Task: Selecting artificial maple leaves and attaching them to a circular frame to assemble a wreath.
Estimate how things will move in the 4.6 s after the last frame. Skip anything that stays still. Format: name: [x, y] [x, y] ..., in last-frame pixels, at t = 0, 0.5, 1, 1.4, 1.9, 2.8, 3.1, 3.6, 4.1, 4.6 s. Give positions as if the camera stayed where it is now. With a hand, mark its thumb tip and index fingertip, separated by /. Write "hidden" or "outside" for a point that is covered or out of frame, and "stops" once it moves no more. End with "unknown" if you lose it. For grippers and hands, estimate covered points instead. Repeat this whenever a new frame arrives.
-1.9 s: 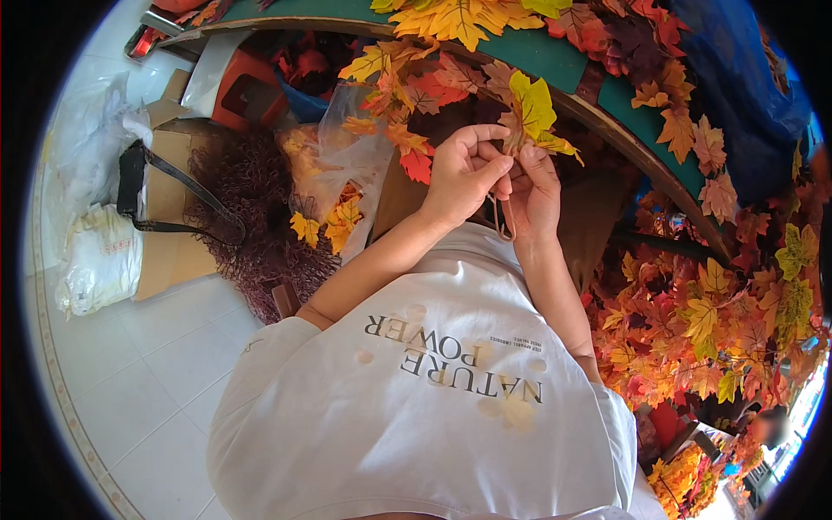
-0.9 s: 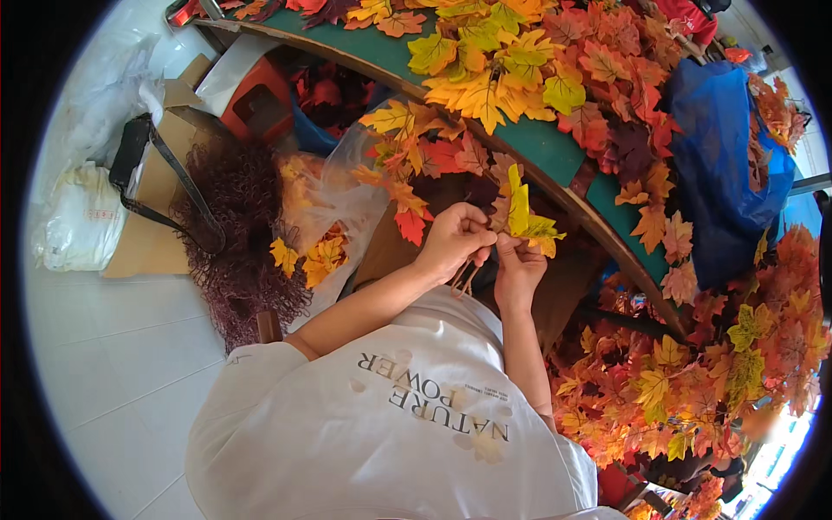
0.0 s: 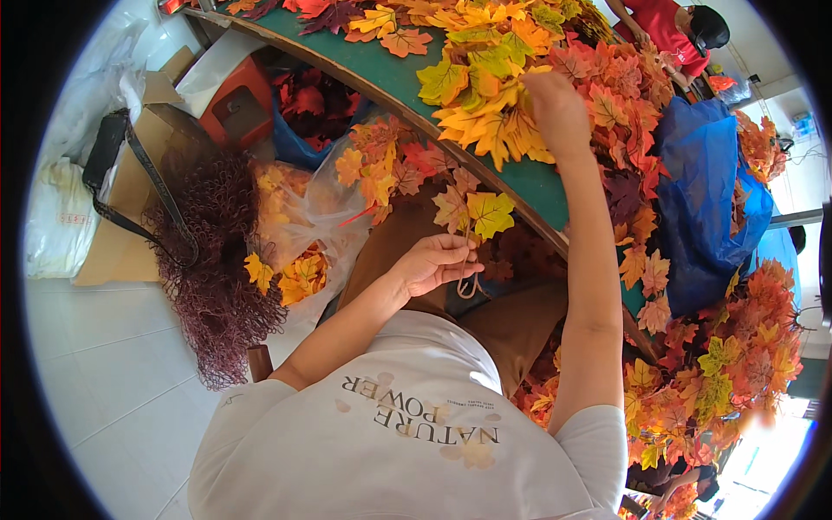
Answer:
maple leaf garland on brown vine: [413, 166] [412, 170] [418, 180] [413, 180] [412, 179] [404, 170] [393, 164] [412, 166] [407, 160] [411, 156]
lime green leaf sprig: [486, 214] [465, 198] [444, 209] [442, 210] [440, 208] [428, 206] [418, 205] [433, 206] [431, 199] [429, 195]
golden yellow leaf sprig: [523, 88] [603, 149] [501, 223] [498, 225] [498, 222] [499, 241] [469, 225] [485, 245] [478, 239] [471, 236]
left hand: [463, 247]/[473, 246] [471, 245]/[478, 218] [484, 256]/[486, 229] [482, 257]/[482, 229] [481, 254]/[481, 225] [469, 250]/[471, 241] [449, 237]/[454, 230] [465, 255]/[472, 244] [460, 253]/[467, 234] [454, 250]/[461, 231]
right hand: [533, 89]/[529, 77] [584, 159]/[581, 150] [507, 251]/[497, 246] [505, 251]/[496, 246] [498, 251]/[490, 246] [470, 259]/[471, 262] [509, 247]/[524, 231] [504, 112]/[514, 96] [624, 139]/[626, 139] [656, 170]/[648, 151]

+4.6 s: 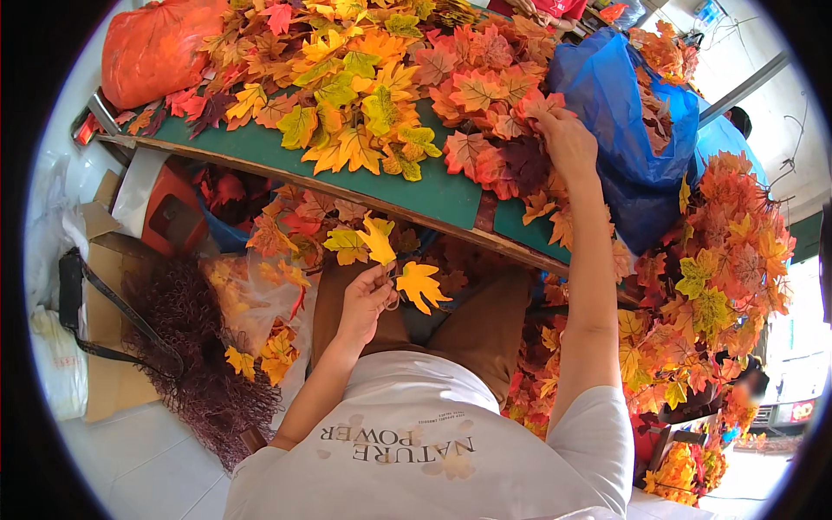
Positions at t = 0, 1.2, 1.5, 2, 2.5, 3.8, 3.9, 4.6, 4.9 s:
maple leaf garland on brown vine: [318, 214] [309, 220] [308, 224] [300, 231] [300, 243] [306, 243] stops
golden yellow leaf sprig: [400, 265] [401, 253] [404, 247] [402, 223] [348, 222] [358, 227] [358, 227] [343, 257] [329, 258]
coral and orange leaf sprig: [543, 109] [560, 70] [540, 47] [533, 50] [424, 237] [429, 262] [430, 262] [423, 269] [406, 260]
left hand: [389, 284]/[390, 264] [388, 273]/[395, 266] [392, 281]/[396, 262] [395, 274]/[395, 254] [405, 283]/[403, 270] [409, 285]/[406, 272] [409, 285]/[406, 272] [405, 284]/[403, 277] [390, 273]/[386, 267]
right hand: [555, 126]/[540, 111] [545, 69]/[540, 70] [529, 73]/[528, 74] [550, 49]/[546, 38] [431, 263]/[422, 264] [425, 274]/[419, 279] [425, 274]/[419, 279] [417, 287]/[416, 282] [407, 297]/[405, 282]

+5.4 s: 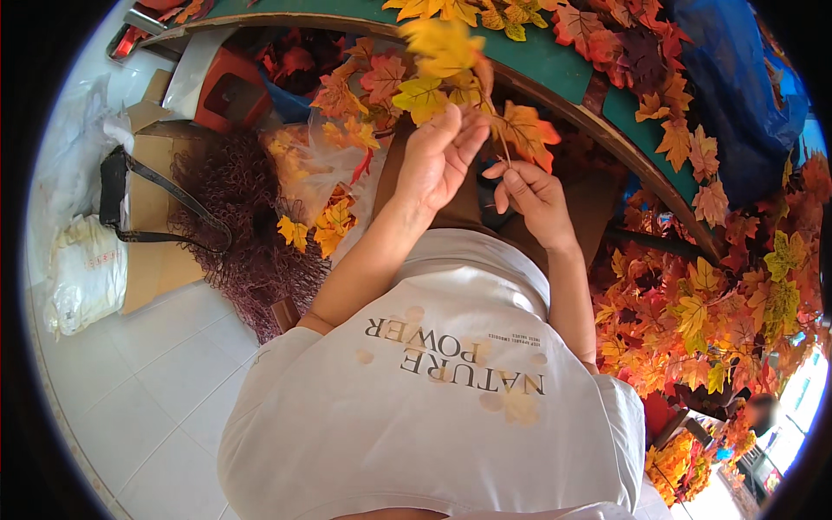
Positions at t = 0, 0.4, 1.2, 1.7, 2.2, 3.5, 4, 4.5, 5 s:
maple leaf garland on brown vine: [377, 88] [382, 87] [375, 107] [379, 99] [402, 96] [368, 98] [357, 137] [355, 144] [356, 147]
lime green leaf sprig: [426, 96] [437, 92] [437, 94] [437, 94] [447, 94] [420, 88] [398, 116] [398, 121] [405, 122]
golden yellow leaf sprig: [445, 49] [433, 60] [481, 208] [472, 125] [485, 126] [454, 112] [440, 132] [438, 132] [431, 142]
coral and orange leaf sprig: [517, 120] [487, 114] [467, 195] [501, 149] [512, 159] [518, 128] [525, 129] [531, 131] [537, 132]
red and purple leaf sprig: hidden hidden hidden hidden hidden [713, 85] [523, 128] [524, 130] [525, 146]
left hand: [459, 108]/[472, 108] [493, 154]/[497, 142] [469, 148]/[481, 154] [478, 144]/[491, 148] [484, 154]/[499, 157] [502, 156]/[509, 132] [518, 169]/[515, 142] [515, 171]/[515, 144] [511, 167]/[514, 156]
right hand: [510, 171]/[492, 174] [512, 171]/[516, 175] [468, 142]/[454, 143] [555, 116]/[552, 109] [706, 179]/[710, 170] [699, 92]/[698, 89] [539, 156]/[531, 153] [529, 163]/[525, 155] [523, 169]/[532, 160]

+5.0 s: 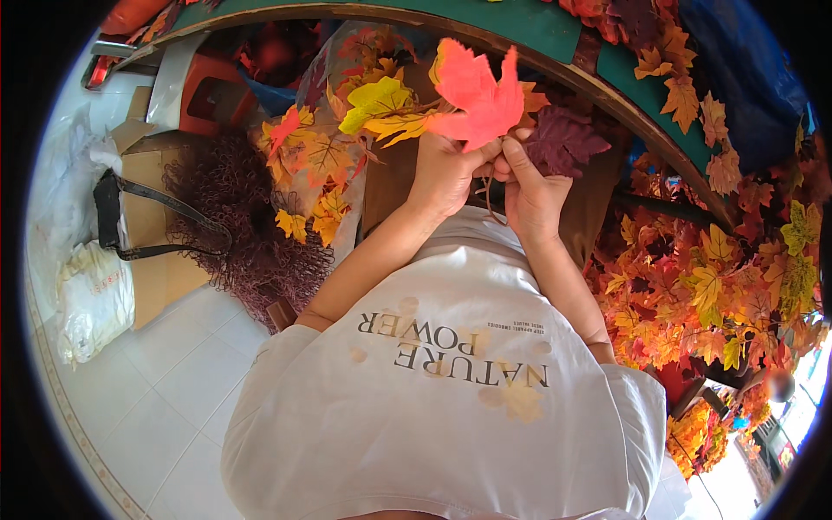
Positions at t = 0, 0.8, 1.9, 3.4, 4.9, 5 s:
maple leaf garland on brown vine: [328, 136] [332, 135] [351, 124] [356, 116] [349, 132] [348, 135]
lime green leaf sprig: [377, 103] [372, 119] hidden hidden [378, 102] [386, 99]
golden yellow leaf sprig: [408, 120] [415, 110] [288, 148] [281, 137] stops
coral and orange leaf sprig: [525, 97] [517, 87] [337, 179] [336, 162] [347, 165] [347, 167]
red and purple leaf sprig: [514, 114] [510, 100] [375, 112] [381, 103] [427, 86] [438, 85]
amber orange leaf sprig: hidden hidden [689, 81] [726, 63] [525, 95] [528, 97]
left hand: [500, 139]/[502, 126] [484, 118]/[487, 117] [420, 104]/[426, 96] [442, 107]/[450, 99] [500, 137]/[497, 108] [503, 138]/[501, 109]
right hand: [513, 140]/[522, 129] [498, 146]/[498, 143] [671, 111]/[680, 94] [739, 68]/[734, 57] [520, 130]/[519, 109] [521, 131]/[521, 108]

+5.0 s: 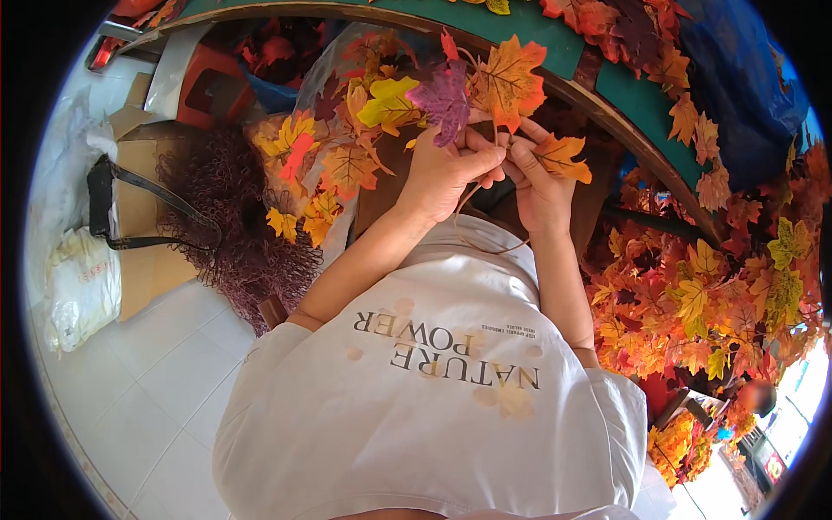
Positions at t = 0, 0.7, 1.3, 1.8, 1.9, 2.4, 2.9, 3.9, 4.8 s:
maple leaf garland on brown vine: [351, 136] [354, 136] [358, 141] [359, 137] [359, 136] [364, 127] [354, 130] [379, 125] [345, 138]
lime green leaf sprig: [391, 104] [397, 104] [403, 107] [405, 107] [406, 106] [405, 96] [397, 103] [419, 106] [391, 128]
golden yellow leaf sprig: [291, 135] [293, 135] [294, 136] [294, 136] [293, 135] [288, 133] [279, 139] [293, 130] [269, 144]
red and purple leaf sprig: [443, 94] [456, 88] [468, 85] [466, 87] [462, 88] [465, 101] [463, 102] [456, 91] [439, 63]
amber orange leaf sprig: [528, 110] [528, 115] [529, 119] [527, 119] [528, 121] [533, 127] [527, 134] [492, 118] [471, 79]
left hand: [503, 149]/[502, 121] [501, 152]/[493, 119] [499, 153]/[494, 127] [496, 150]/[497, 131] [495, 152]/[498, 133] [498, 154]/[500, 136] [499, 157]/[497, 148] [465, 152]/[463, 151] [467, 147]/[476, 134]
right hand: [520, 143]/[520, 120] [514, 146]/[518, 125] [517, 147]/[513, 127] [509, 152]/[514, 131] [508, 154]/[515, 136] [516, 155]/[514, 145] [511, 158]/[516, 136] [508, 143]/[508, 122] outside

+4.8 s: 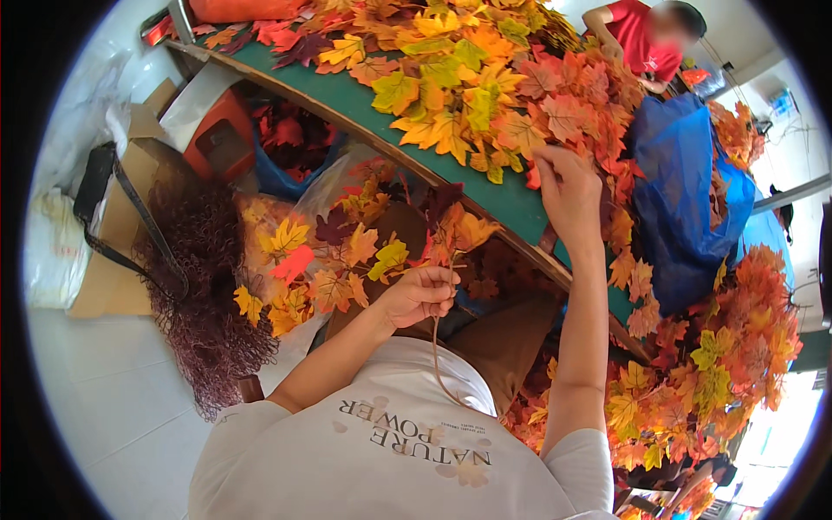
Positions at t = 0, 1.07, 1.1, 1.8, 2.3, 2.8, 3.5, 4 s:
red and purple leaf sprig: [438, 214] [428, 218] [428, 218] [425, 204] [428, 208] [426, 204] stops
amber orange leaf sprig: [460, 234] [458, 227] [458, 228] [455, 218] stops
left hand: [445, 289]/[454, 279] [445, 282]/[452, 274] [446, 282]/[452, 275] [447, 271]/[458, 257] [447, 274]/[458, 260] [446, 274]/[458, 258] stops
right hand: [544, 160]/[544, 146] [543, 104]/[547, 92] [539, 99]/[542, 86] [585, 101]/[592, 97] [582, 116]/[584, 108] [557, 115]/[574, 107] [569, 107]/[568, 102] [565, 98]/[565, 94]

